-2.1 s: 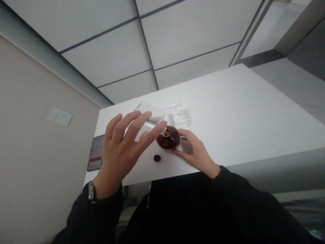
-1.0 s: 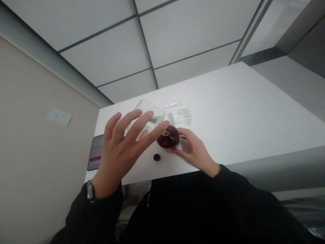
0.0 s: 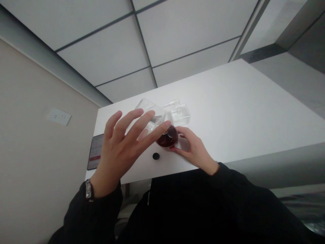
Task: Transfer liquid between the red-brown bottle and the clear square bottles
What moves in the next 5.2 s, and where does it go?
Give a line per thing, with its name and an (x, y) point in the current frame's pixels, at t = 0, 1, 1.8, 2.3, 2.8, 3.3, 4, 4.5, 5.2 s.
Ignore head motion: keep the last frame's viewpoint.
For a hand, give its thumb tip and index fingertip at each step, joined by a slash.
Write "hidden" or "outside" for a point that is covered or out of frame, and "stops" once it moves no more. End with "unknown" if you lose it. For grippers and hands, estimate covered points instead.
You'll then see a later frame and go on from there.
clear square bottle: (148, 117) (149, 116) (147, 118) (148, 118) (149, 117) (151, 117) (155, 118) (156, 119) (158, 119)
left hand: (142, 132)/(168, 123) (144, 131)/(165, 124) (140, 134)/(162, 120) (139, 133)/(162, 120) (140, 133)/(165, 123) (139, 132)/(167, 123) (146, 134)/(167, 125) (146, 133)/(175, 125) (143, 133)/(177, 126)

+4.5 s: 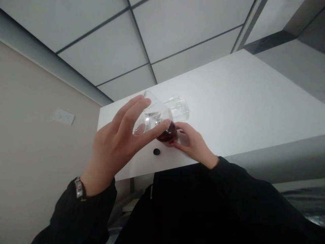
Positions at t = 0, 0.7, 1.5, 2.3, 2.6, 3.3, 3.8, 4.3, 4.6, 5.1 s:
clear square bottle: (152, 114) (154, 114) (156, 116) (159, 117) (160, 117) (153, 116) (146, 115) (155, 117) stops
left hand: (143, 129)/(170, 119) (140, 128)/(173, 120) (146, 130)/(177, 124) (152, 133)/(178, 124) (150, 132)/(179, 125) (147, 128)/(172, 121) (142, 126)/(162, 117) (143, 126)/(172, 121) (144, 125)/(176, 122) (151, 126)/(180, 120)

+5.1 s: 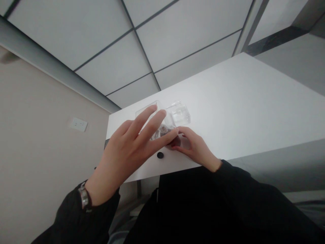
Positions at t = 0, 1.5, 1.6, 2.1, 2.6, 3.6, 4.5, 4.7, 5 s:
clear square bottle: (156, 122) (161, 121) (161, 121) (161, 122) (162, 122) (163, 122) (137, 129) (138, 133) (144, 138)
left hand: (151, 131)/(176, 126) (157, 132)/(178, 127) (157, 133)/(180, 127) (159, 135)/(180, 127) (159, 135)/(182, 127) (158, 134)/(182, 129) (143, 135)/(139, 120) (145, 139)/(134, 127) (151, 143)/(144, 132)

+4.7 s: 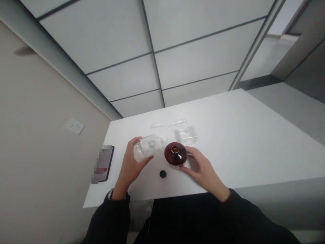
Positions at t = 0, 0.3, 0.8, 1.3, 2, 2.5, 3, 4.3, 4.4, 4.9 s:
red-brown round bottle: (175, 155) (177, 156) (189, 158) (224, 155) (208, 159) (189, 167) (188, 165) (177, 151) stops
clear square bottle: (187, 136) (187, 136) (187, 136) (183, 138) (178, 147) (174, 146) (174, 146) (191, 129) (190, 128) (183, 128)
left hand: (150, 153)/(140, 139) (153, 158)/(148, 145) (168, 139)/(161, 119) (182, 147)/(182, 131) (180, 158)/(173, 135) (167, 171)/(159, 153) (206, 187)/(185, 156) (178, 158)/(171, 146) stops
right hand: (179, 166)/(181, 150) (177, 171)/(182, 147) (179, 168)/(187, 146) (212, 165)/(225, 144) (197, 170)/(209, 148) (192, 189)/(191, 156) (183, 154)/(179, 131) (201, 140)/(202, 119) (201, 139)/(200, 119) (195, 139)/(195, 116)

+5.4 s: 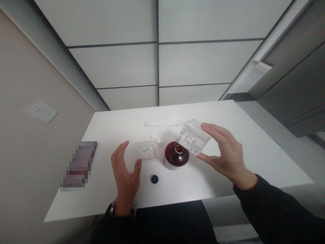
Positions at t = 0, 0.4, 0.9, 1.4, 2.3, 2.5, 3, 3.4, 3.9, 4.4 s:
left hand: (140, 158)/(128, 142) (131, 154)/(125, 142) stops
right hand: (196, 146)/(204, 126) (195, 146)/(203, 129) (193, 146)/(201, 130) (194, 144)/(199, 132) (195, 143)/(199, 131) (196, 143)/(199, 132) (197, 143)/(200, 133) (197, 143)/(198, 134) (198, 143)/(197, 137) (198, 141)/(195, 138)

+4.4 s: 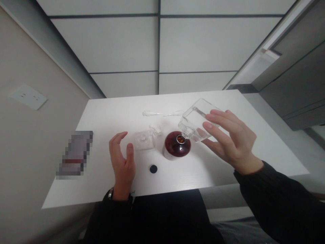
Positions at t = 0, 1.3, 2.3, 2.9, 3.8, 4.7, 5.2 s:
right hand: (200, 131)/(199, 127) (203, 130)/(198, 128) (202, 127)/(198, 131) (203, 129)/(192, 135) (201, 127)/(194, 136) (198, 130)/(189, 142) (199, 132)/(189, 144)

